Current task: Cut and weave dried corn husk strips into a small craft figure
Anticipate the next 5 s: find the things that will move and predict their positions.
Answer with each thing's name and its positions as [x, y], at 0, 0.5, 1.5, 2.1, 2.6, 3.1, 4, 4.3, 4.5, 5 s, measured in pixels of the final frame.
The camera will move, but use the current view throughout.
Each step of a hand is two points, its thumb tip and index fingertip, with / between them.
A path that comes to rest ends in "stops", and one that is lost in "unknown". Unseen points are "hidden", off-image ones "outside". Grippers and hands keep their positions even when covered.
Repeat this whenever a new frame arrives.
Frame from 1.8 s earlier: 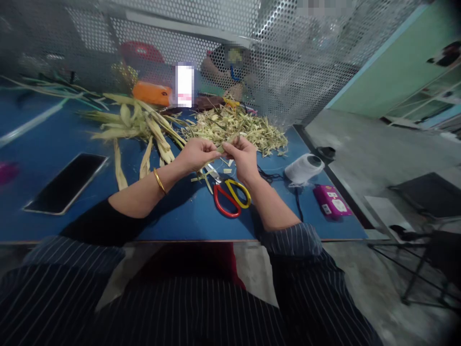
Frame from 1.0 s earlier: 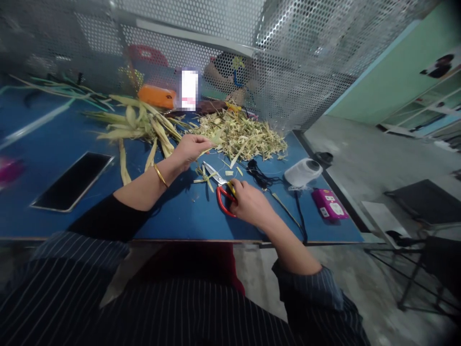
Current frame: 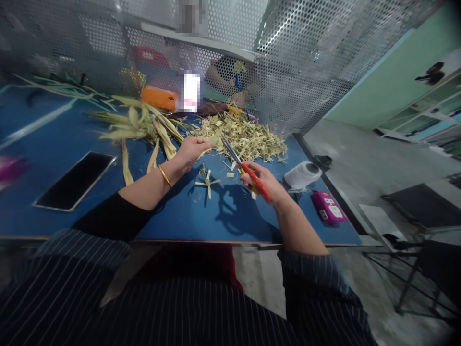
red and yellow handled scissors: [246, 171] [242, 174] [236, 182] stops
small pale corn husk strip: [214, 141] [218, 148] [218, 149] [222, 149] [219, 136] [220, 133] [223, 149] stops
left hand: [215, 144]/[214, 148] [220, 151]/[219, 155] [222, 156]/[216, 160] [217, 154]/[214, 159] [222, 146]/[220, 151] [220, 146]/[217, 152] [222, 149]/[219, 159] [223, 148]/[220, 155] [219, 148]/[218, 155] [223, 146]/[220, 155]
right hand: [239, 175]/[238, 169] [233, 176]/[234, 170] [222, 140]/[228, 147] [234, 139]/[231, 142] [221, 155]/[215, 153] [222, 155]/[219, 158] [220, 141]/[226, 153] [226, 139]/[228, 154] [225, 138]/[226, 154] [222, 142]/[227, 154]

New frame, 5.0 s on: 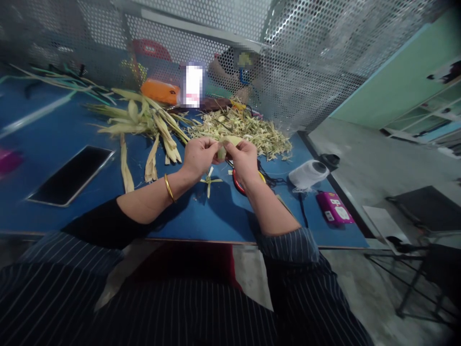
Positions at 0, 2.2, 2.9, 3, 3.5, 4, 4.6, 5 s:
small pale corn husk strip: [224, 148] [229, 138] [223, 138] [222, 136] [233, 136] [231, 136] [239, 140] [237, 141]
left hand: [225, 142]/[221, 152] [234, 147]/[223, 148] [223, 149]/[220, 146] [221, 148]/[218, 144] [225, 148]/[222, 145] [222, 149]/[220, 145] [231, 151]/[228, 147] [227, 148]/[226, 146]
right hand: [223, 137]/[229, 150] [225, 151]/[229, 150] [225, 148]/[227, 147] [225, 150]/[225, 145] [227, 148]/[227, 151] stops

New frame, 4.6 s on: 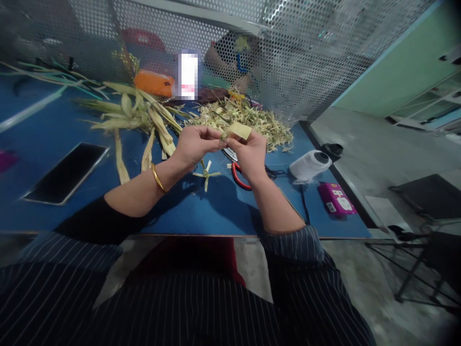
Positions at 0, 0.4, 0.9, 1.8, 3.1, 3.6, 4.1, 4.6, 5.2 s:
small pale corn husk strip: [236, 132] [234, 133] [220, 128] [224, 130] [225, 129] [230, 129] [224, 125] [225, 130] [221, 124]
left hand: [228, 143]/[225, 139] [224, 141]/[223, 138] [220, 139]/[218, 140] [225, 134]/[220, 137] [228, 134]/[219, 136] [227, 134]/[224, 137] [227, 131]/[223, 137] [227, 134]/[223, 136] [220, 133]/[219, 134]

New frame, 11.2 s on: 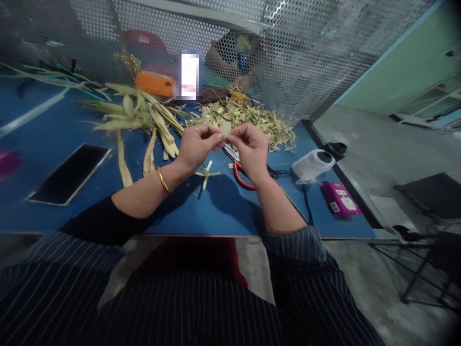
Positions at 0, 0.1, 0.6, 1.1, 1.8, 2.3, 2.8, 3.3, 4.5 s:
small pale corn husk strip: [225, 130] [226, 131] [227, 134] [224, 133] [224, 134] [226, 137] stops
left hand: [227, 136]/[223, 138] [227, 136]/[224, 139] [230, 139]/[227, 140] [225, 134]/[223, 136] [227, 131]/[223, 139] [227, 137]/[224, 140] [225, 138]/[223, 140] [226, 135]/[223, 144] [228, 145]/[225, 150]

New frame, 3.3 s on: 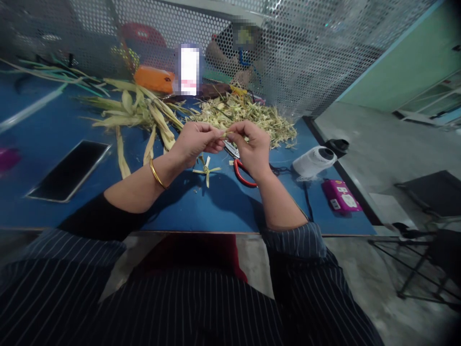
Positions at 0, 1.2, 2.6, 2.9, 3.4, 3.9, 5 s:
small pale corn husk strip: [224, 134] [224, 136] [216, 127] [217, 129] [215, 127] [214, 124] [232, 176]
left hand: [226, 131]/[223, 140] [228, 141]/[225, 146] [216, 130]/[216, 133] [216, 131]/[218, 133] [216, 130]/[215, 133] [212, 121]/[214, 124] [232, 178]/[227, 179]
right hand: [230, 134]/[228, 136] [228, 133]/[226, 139] [230, 166]/[234, 149] [229, 165]/[231, 151] [231, 160]/[233, 151] [232, 160]/[241, 150] [256, 168]/[251, 166]

